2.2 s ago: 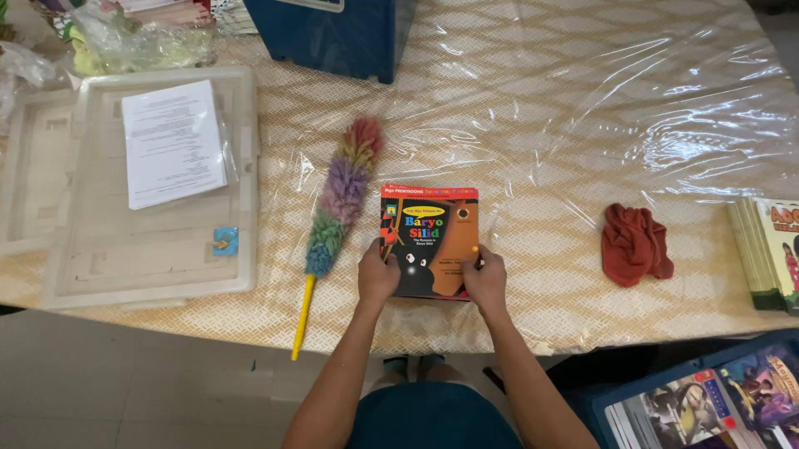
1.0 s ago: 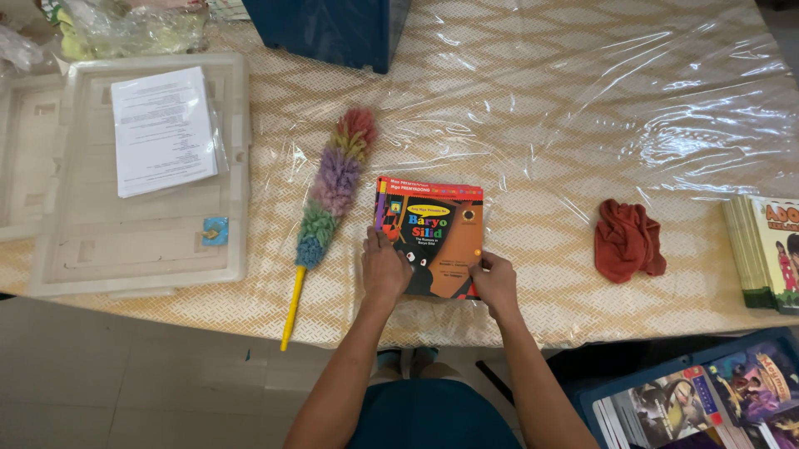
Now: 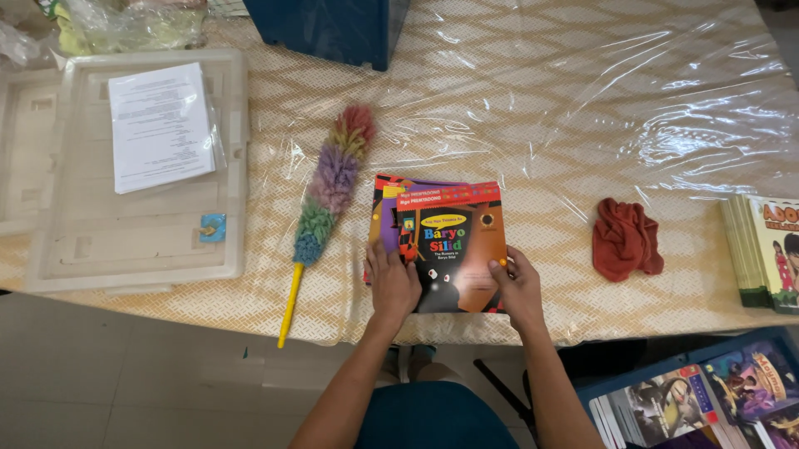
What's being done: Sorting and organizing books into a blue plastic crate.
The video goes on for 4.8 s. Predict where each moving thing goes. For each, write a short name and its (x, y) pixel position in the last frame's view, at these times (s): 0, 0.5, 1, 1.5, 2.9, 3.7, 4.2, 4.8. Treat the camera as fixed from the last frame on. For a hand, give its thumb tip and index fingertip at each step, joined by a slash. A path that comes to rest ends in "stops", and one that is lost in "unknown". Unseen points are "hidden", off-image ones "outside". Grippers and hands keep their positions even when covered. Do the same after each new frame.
bunch of Baryo Silid books, orange and black cover on top: (449, 251) (440, 234) (441, 262) (431, 229) outside outside outside outside
left hand: (411, 264)/(396, 253) (385, 244)/(377, 223) (388, 252)/(378, 229) (373, 244)/(370, 226) (545, 434)/(561, 416) outside outside outside
right hand: (492, 263)/(496, 246) (487, 253)/(487, 233) (470, 252)/(492, 214) (478, 241)/(478, 228) outside outside outside outside

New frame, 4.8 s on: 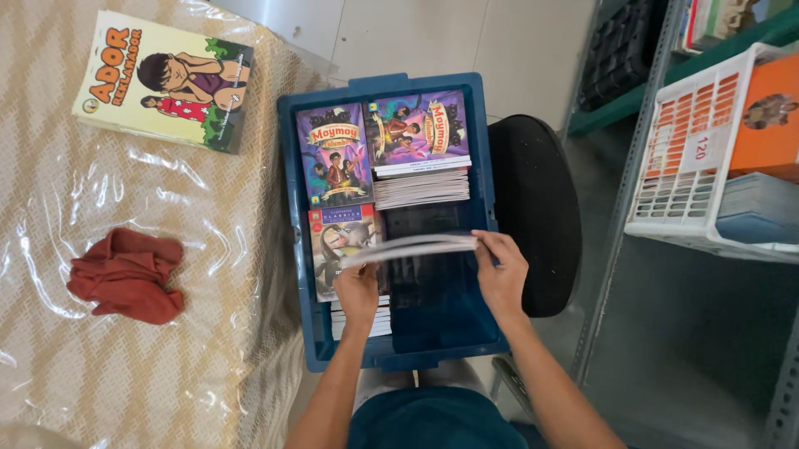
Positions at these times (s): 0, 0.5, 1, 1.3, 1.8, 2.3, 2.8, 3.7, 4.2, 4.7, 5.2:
bunch of Baryo Silid books, orange and black cover on top: (412, 249) (439, 192) (425, 186) (426, 175) (418, 188) (414, 177) (405, 165) (391, 182) stops
left hand: (373, 264)/(372, 255) (382, 242)/(383, 224) (386, 238)/(372, 215) (397, 220)/(387, 213) (406, 205)/(412, 215) (403, 201)/(393, 199) (390, 200)/(390, 193) (376, 214)/(382, 206) (371, 237)/(372, 228) (227, 391)/(212, 373) outside
right hand: (478, 243)/(476, 231) (515, 212)/(483, 213) (476, 211)/(467, 209) (463, 207)/(477, 204) (452, 243)/(446, 242) (458, 201)/(443, 199) (454, 199)/(444, 198) (445, 203)/(433, 199) (407, 223)/(405, 219) (261, 322)/(256, 305) outside

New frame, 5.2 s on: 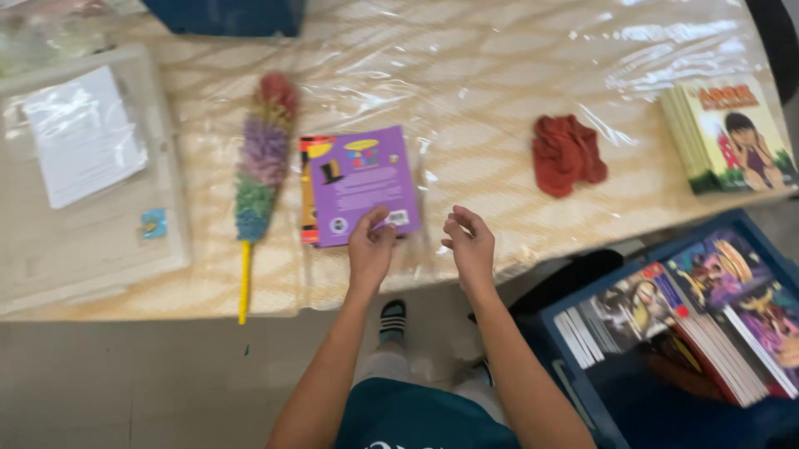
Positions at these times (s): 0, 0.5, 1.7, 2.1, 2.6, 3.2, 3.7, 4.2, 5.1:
bunch of Baryo Silid books, purple back cover on top: (362, 186) (375, 201) (375, 196) (377, 201) (357, 174) (374, 190) (371, 188) (372, 192) (546, 349)
left hand: (393, 226)/(385, 209) (339, 226)/(313, 213) (340, 219)/(331, 209) (342, 230)/(328, 212) (323, 207)/(295, 177) (319, 214)/(314, 204) (324, 217)/(319, 207) (331, 219)/(327, 206) (496, 310)/(506, 299)
right hand: (450, 222)/(453, 208) (422, 214)/(427, 197) (418, 206)/(423, 201) (416, 205)/(420, 191) (413, 185)/(409, 156) (425, 181)/(422, 166) (423, 183)/(418, 179) (426, 187)/(425, 164) (593, 403)/(597, 384)

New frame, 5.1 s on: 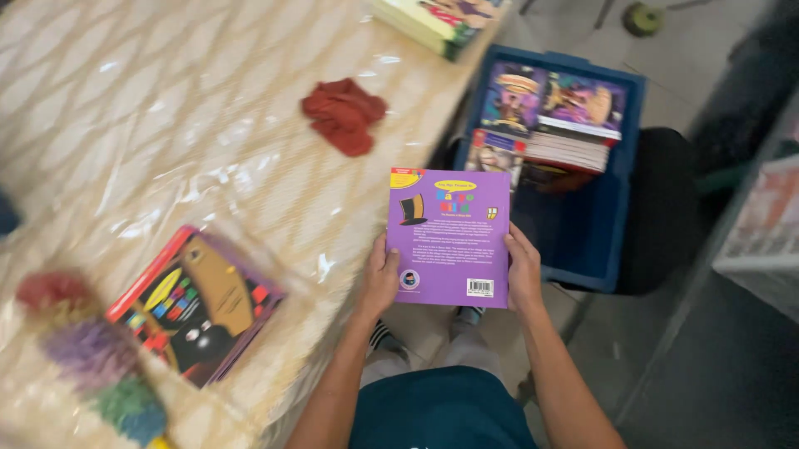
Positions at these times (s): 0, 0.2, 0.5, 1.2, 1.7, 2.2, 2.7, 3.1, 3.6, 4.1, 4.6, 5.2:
bunch of Baryo Silid books, purple back cover on top: (448, 238) (529, 220) (595, 197) (595, 124) (573, 115) (568, 107) (560, 110) (557, 112) (547, 122) (548, 115) (549, 113) (521, 170)
left hand: (394, 249)/(394, 232) (446, 238)/(447, 224) (484, 233)/(484, 222) (495, 197)/(491, 193) (482, 188)/(487, 181) (492, 181)/(486, 169) (481, 164)/(481, 169) (505, 164)/(507, 168) (498, 168)/(501, 171) (498, 161)/(494, 167) (501, 159)/(492, 165) (472, 197)/(478, 197)
right hand: (508, 237)/(500, 220) (557, 245)/(549, 229) (587, 245)/(582, 232) (583, 205)/(584, 200) (573, 192)/(569, 184) (586, 185)/(563, 176) (552, 200)/(547, 199) (550, 204)/(543, 204) (555, 187)/(539, 181) (550, 183)/(541, 187) (551, 180)/(539, 184) (519, 237)/(511, 231)

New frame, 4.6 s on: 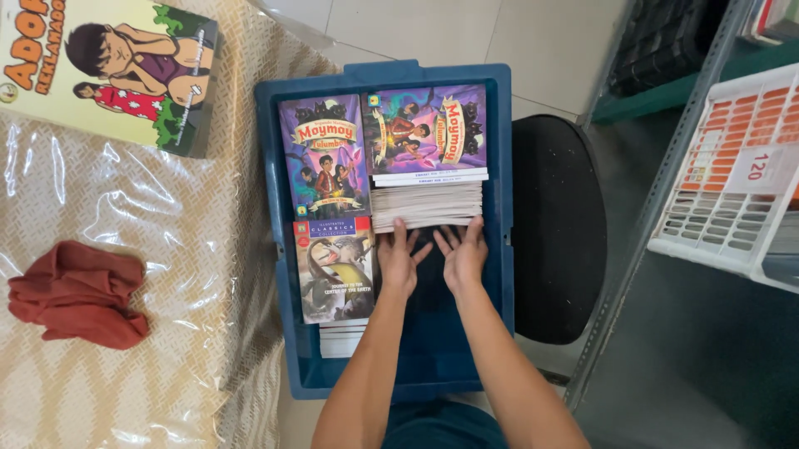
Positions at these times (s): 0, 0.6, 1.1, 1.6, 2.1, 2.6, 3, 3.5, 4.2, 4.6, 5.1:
bunch of Baryo Silid books, purple back cover on top: (428, 223) (432, 226) (425, 229) (417, 271) stops
left hand: (398, 222)/(393, 215) (389, 240)/(398, 230) (378, 230)/(394, 217) (371, 238)/(381, 224) (349, 287)/(359, 258) outside outside outside outside outside outside
right hand: (480, 220)/(467, 211) (468, 247)/(457, 239) (464, 227)/(452, 223) (464, 225)/(452, 217) (419, 273)/(415, 262) outside outside outside outside outside outside

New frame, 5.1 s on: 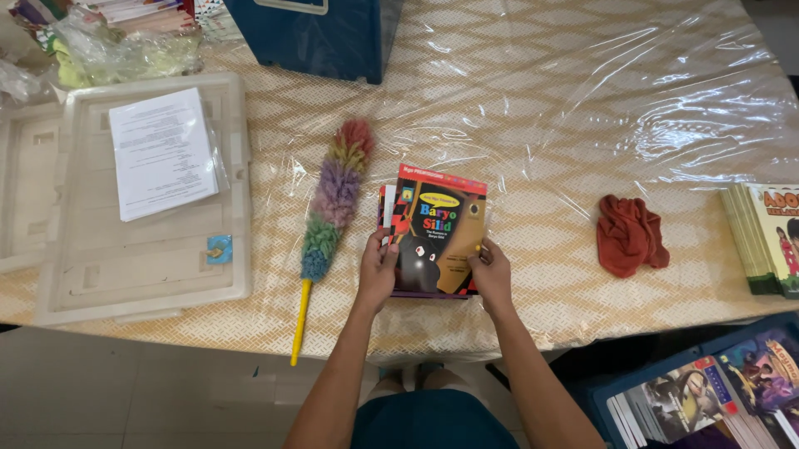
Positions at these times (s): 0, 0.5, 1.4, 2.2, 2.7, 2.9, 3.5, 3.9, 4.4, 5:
bunch of Baryo Silid books, tan and black cover on top: (437, 231) (442, 228) (437, 223) (441, 215) (429, 210) (433, 212) (542, 279) (646, 420) outside outside
left hand: (395, 246)/(393, 232) (394, 239)/(388, 226) (381, 234)/(382, 213) (385, 226)/(382, 215) (374, 220)/(373, 214) (380, 227)/(381, 218) (478, 270)/(478, 268) (569, 356)/(563, 359) outside outside
right hand: (473, 257)/(481, 237) (477, 242)/(480, 227) (484, 237)/(494, 216) (486, 218)/(489, 204) (480, 221)/(482, 215) (482, 222)/(484, 214) (598, 311)/(597, 303) outside outside outside

